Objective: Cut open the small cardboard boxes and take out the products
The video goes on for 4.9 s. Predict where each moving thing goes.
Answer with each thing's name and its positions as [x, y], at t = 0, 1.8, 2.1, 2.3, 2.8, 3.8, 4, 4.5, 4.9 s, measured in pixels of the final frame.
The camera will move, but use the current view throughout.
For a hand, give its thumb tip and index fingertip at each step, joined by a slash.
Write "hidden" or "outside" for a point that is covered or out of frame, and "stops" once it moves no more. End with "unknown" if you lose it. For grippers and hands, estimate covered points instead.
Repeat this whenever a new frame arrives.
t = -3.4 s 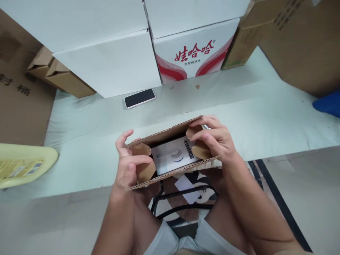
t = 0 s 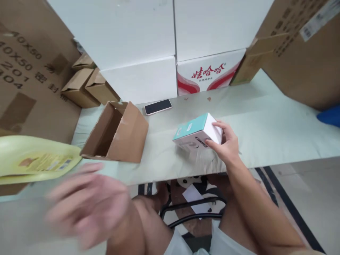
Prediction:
small brown cardboard box: [118, 133] [118, 133] [118, 133] [118, 133] [118, 133] [118, 133] [118, 133] [118, 133] [118, 141]
white and teal lint remover box: [198, 133] [179, 33] [197, 78] [229, 101] [255, 100] [240, 81] stops
right hand: [204, 140]/[211, 126] [185, 80]/[187, 46] [202, 101]/[205, 84] [230, 113]/[232, 108] [268, 106]/[270, 110] [249, 81]/[249, 83] [246, 87]/[243, 88] [114, 152]/[109, 144] [118, 153]/[110, 143]

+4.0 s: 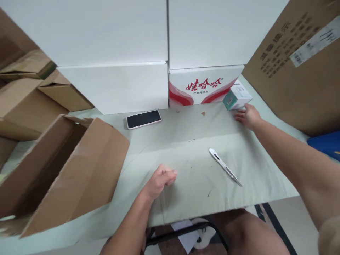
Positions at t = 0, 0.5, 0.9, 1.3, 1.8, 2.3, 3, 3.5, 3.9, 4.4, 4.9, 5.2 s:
small brown cardboard box: [66, 170] [66, 170] [84, 173] [222, 115] [278, 122] [258, 99] [243, 89] [246, 88] stops
narrow taped cardboard box: [27, 110] [27, 110] [27, 110] [27, 110] [27, 110] [27, 110] [27, 110] [27, 110] [36, 116] [60, 117] [176, 168] [171, 164]
right hand: [244, 105]/[240, 106] [31, 240]/[28, 216] [65, 206]/[54, 187] [293, 145]/[284, 138] [323, 149]/[314, 144] [284, 113]/[278, 109] [250, 89]/[257, 67] [127, 125]/[122, 112] [3, 148]/outside [46, 141]/[32, 126] [200, 166]/[199, 150] [210, 162]/[199, 151]

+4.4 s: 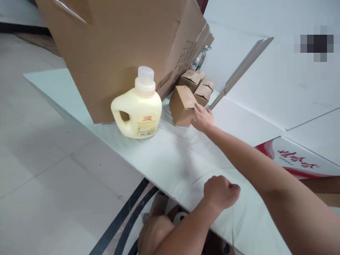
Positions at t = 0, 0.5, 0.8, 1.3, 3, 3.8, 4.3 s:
white utility knife: [298, 238] [298, 238] [298, 238] [290, 217] outside outside outside
narrow taped cardboard box: [184, 106] [264, 199] [238, 190] [219, 178] hidden [235, 196] [229, 194]
left hand: [232, 188]/[229, 196] [244, 181]/[242, 175] [254, 185]/[246, 167] [257, 185]/[248, 166] unknown
right hand: [193, 118]/[191, 107] [296, 217]/[292, 202] [310, 221]/[287, 202] [296, 218]/[294, 211] outside outside outside

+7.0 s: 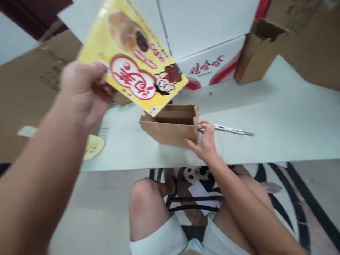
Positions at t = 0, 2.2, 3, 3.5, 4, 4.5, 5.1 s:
narrow taped cardboard box: [171, 125] [141, 115] [141, 115] [141, 115] [157, 109] [278, 81] [272, 61]
yellow snack box: [133, 57] [260, 77] [239, 72] [221, 68] stops
left hand: [115, 62]/[110, 58] [184, 132]/[176, 139] [189, 131]/[181, 137] [185, 134]/[176, 141] [183, 144]/[172, 149] [187, 140]/[177, 143] [186, 130]/[178, 134]
right hand: [187, 137]/[197, 125] [253, 78]/[273, 73] unknown

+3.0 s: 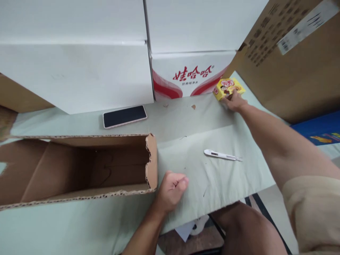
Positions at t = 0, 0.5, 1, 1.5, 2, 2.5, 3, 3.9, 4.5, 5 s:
white utility knife: [222, 155] [222, 155] [222, 155] [222, 155] [222, 155] [222, 155] [222, 155] hidden hidden [212, 160]
narrow taped cardboard box: [80, 170] [80, 170] [129, 152] [272, 116] [256, 92] [239, 78] [234, 73] stops
taped cardboard box with green print: hidden outside outside outside outside outside outside outside [89, 161] [135, 175]
left hand: [189, 180]/[174, 191] [185, 189]/[169, 202] [182, 208]/[162, 222] [187, 196]/[169, 204] [184, 178]/[169, 187] [180, 173]/[166, 183] [173, 180]/[158, 191] outside/[31, 251] unknown

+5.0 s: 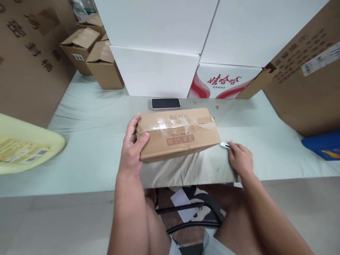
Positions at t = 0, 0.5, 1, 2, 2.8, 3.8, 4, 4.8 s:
white utility knife: [226, 146] [271, 146] [247, 149] [271, 142] [245, 127] [245, 127] hidden hidden
taped cardboard box with green print: [178, 134] [204, 139] [204, 139] [201, 140] [193, 143] [210, 157] [210, 152] [203, 146]
left hand: [147, 132]/[139, 116] [179, 140]/[173, 120] [180, 142]/[177, 123] [180, 139]/[173, 122] [176, 134]/[165, 131] unknown
right hand: [230, 148]/[227, 143] [267, 151]/[277, 142] [233, 153]/[242, 154] [259, 141]/[270, 145] [238, 137]/[233, 134] [274, 168]/[247, 173] [276, 161]/[280, 173] [181, 146]/[170, 150]

